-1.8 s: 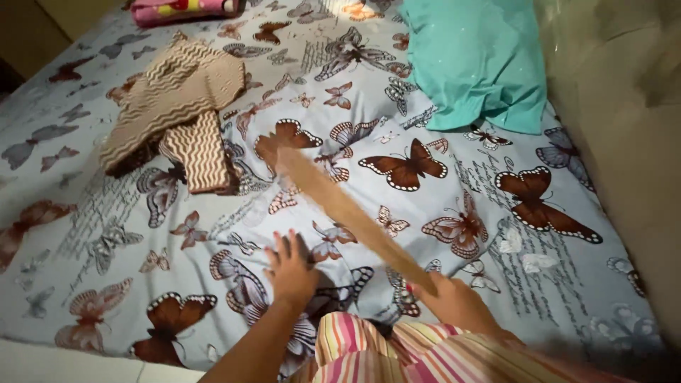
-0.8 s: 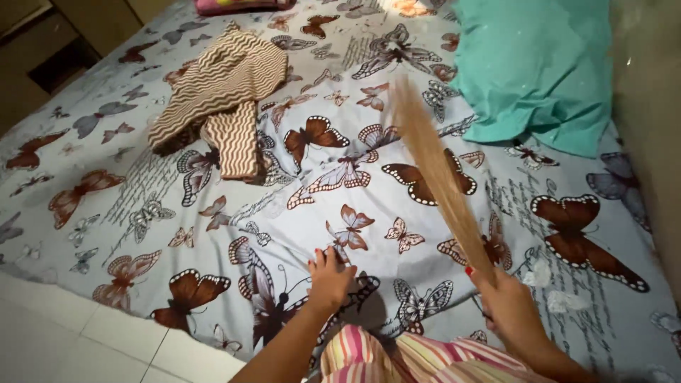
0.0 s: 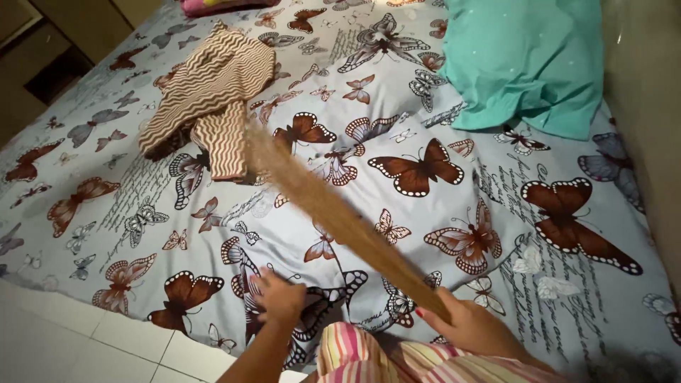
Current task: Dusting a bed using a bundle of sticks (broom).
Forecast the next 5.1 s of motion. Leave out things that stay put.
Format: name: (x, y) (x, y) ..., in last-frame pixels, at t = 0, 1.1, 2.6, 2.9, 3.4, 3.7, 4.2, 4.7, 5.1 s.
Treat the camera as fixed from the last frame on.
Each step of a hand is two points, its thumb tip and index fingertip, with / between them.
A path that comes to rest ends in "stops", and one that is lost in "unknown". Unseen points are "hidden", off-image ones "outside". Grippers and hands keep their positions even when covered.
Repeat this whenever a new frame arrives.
brown stick broom: (346, 226) (330, 229) (409, 198) (416, 201) (403, 179) (380, 196) (357, 223) (318, 273) (321, 296)
left hand: (303, 288)/(265, 267) (309, 282)/(303, 271) (362, 283)/(349, 254) (359, 281)/(346, 252) (358, 284)/(347, 258) (356, 285)/(346, 259) (321, 272)/(311, 254) (270, 296)/(248, 303) (260, 298)/(247, 307)
right hand: (424, 313)/(437, 304) (398, 299)/(412, 294) (439, 281)/(447, 298) (447, 282)/(452, 298) (449, 274)/(455, 296) (443, 287)/(452, 309) (428, 296)/(439, 312) (402, 321)/(417, 326) (402, 333)/(418, 340)

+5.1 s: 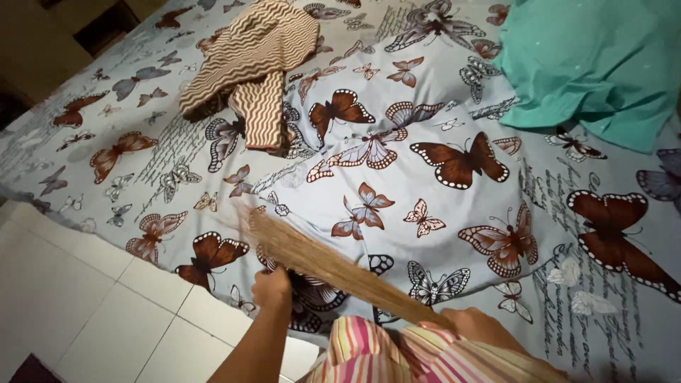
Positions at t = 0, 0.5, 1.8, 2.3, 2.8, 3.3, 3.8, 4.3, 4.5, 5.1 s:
brown stick broom: (343, 272) (380, 214) (438, 206) (460, 178) (471, 198) (428, 211) (355, 219) (338, 258) (323, 255) (346, 240)
left hand: (281, 266)/(267, 272) (348, 241)/(320, 214) (362, 265)/(352, 232) (366, 273)/(366, 265) (365, 265)/(352, 235) (369, 263)/(354, 234) (346, 249)/(345, 233) (291, 264)/(269, 265) (285, 270)/(268, 272) (266, 243)/(268, 252)
right hand: (420, 321)/(435, 330) (449, 303)/(456, 311) (482, 287)/(488, 300) (489, 283)/(494, 306) (505, 288)/(507, 307) (479, 295)/(489, 305) (428, 301)/(444, 306) (410, 316)/(428, 323) (406, 320)/(424, 331) (424, 310)/(441, 325)

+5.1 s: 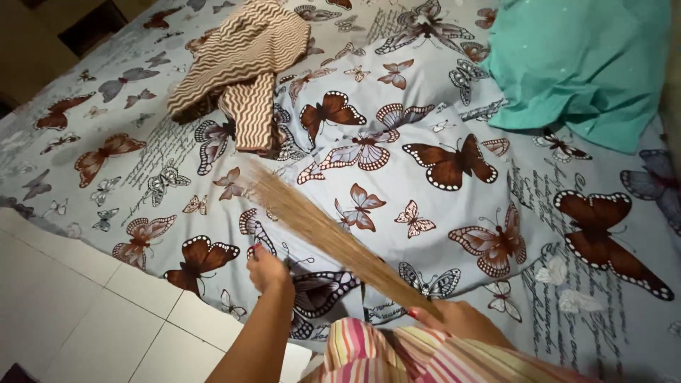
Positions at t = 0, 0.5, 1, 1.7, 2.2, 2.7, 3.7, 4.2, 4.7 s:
brown stick broom: (338, 243) (364, 200) (390, 205) (428, 190) (449, 206) (458, 169) (441, 208) (400, 215) (367, 219)
left hand: (258, 248)/(260, 257) (314, 234)/(296, 240) (335, 243)/(308, 239) (343, 250)/(328, 246) (350, 256)/(335, 238) (350, 256)/(336, 235) (352, 261)/(333, 239) (353, 262)/(337, 244) (317, 267)/(285, 255)
right hand: (417, 311)/(435, 325) (425, 283)/(436, 303) (445, 270)/(454, 298) (470, 283)/(477, 308) (486, 281)/(484, 301) (485, 278)/(490, 303) (485, 280)/(490, 309) (454, 292)/(462, 312) (435, 298)/(447, 314)

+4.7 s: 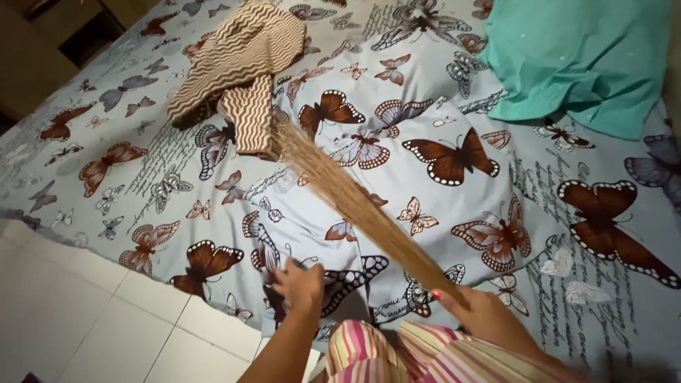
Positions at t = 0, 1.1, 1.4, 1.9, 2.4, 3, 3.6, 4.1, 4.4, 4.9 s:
brown stick broom: (367, 218) (350, 266) (337, 269) (343, 266) (359, 223) (415, 185) (433, 183) (456, 213) (468, 213) (476, 209)
left hand: (320, 267)/(288, 256) (317, 269)/(287, 262) (301, 263)/(286, 262) (282, 275)/(266, 277) (323, 251)/(292, 242) (362, 258)/(347, 234) (363, 261)/(340, 233) (363, 264)/(342, 237) (364, 266)/(345, 239) (365, 266)/(350, 241)
right hand: (437, 295)/(451, 310) (429, 326)/(448, 331) (413, 320)/(433, 335) (419, 322)/(432, 332) (434, 298)/(449, 309) (466, 276)/(476, 302) (482, 283)/(491, 310) (499, 291)/(508, 319) (505, 293)/(511, 316) (517, 282)/(515, 315)

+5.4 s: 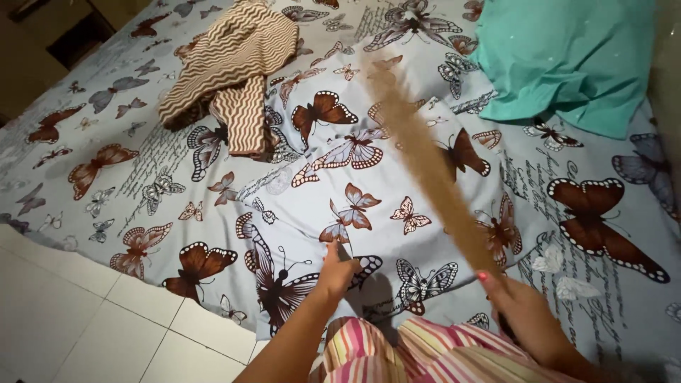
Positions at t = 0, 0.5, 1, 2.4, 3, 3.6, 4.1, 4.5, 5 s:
brown stick broom: (442, 189) (381, 221) (351, 247) (357, 214) (389, 206) (409, 192) (433, 187) (445, 199) (465, 174)
left hand: (359, 265)/(346, 240) (356, 266)/(345, 241) (297, 272)/(274, 265) (318, 259)/(281, 244) (347, 261)/(330, 239) (346, 265)/(329, 242) (347, 262)/(334, 244) stops
right hand: (487, 275)/(494, 310) (446, 298)/(455, 310) (430, 301)/(448, 312) (433, 303)/(434, 291) (456, 292)/(468, 303) (471, 288)/(483, 304) (477, 274)/(489, 306) (485, 271)/(493, 305) (491, 270)/(492, 303)

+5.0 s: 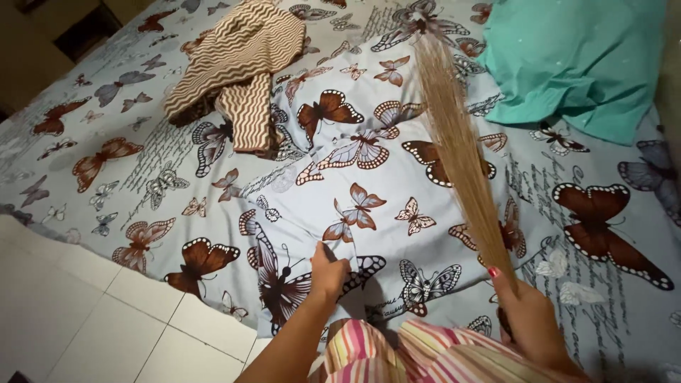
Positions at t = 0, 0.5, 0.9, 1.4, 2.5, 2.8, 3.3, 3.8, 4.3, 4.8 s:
brown stick broom: (470, 176) (484, 195) (465, 178) (397, 207) (330, 270) (334, 267) (351, 229) (369, 229) (396, 227) (420, 188)
left hand: (348, 262)/(337, 245) (348, 260)/(337, 246) (347, 263)/(335, 246) (342, 261)/(328, 243) (309, 274)/(276, 269) (296, 277)/(273, 269) (309, 280)/(286, 272) (310, 275)/(292, 268) (354, 273)/(336, 239) (352, 275)/(335, 241)
right hand: (494, 272)/(494, 305) (504, 266)/(501, 298) (498, 269)/(498, 300) (451, 288)/(460, 308) (407, 318)/(426, 330) (407, 319)/(426, 325) (424, 301)/(440, 311) (438, 295)/(446, 301) (461, 301)/(471, 312) (475, 288)/(485, 307)

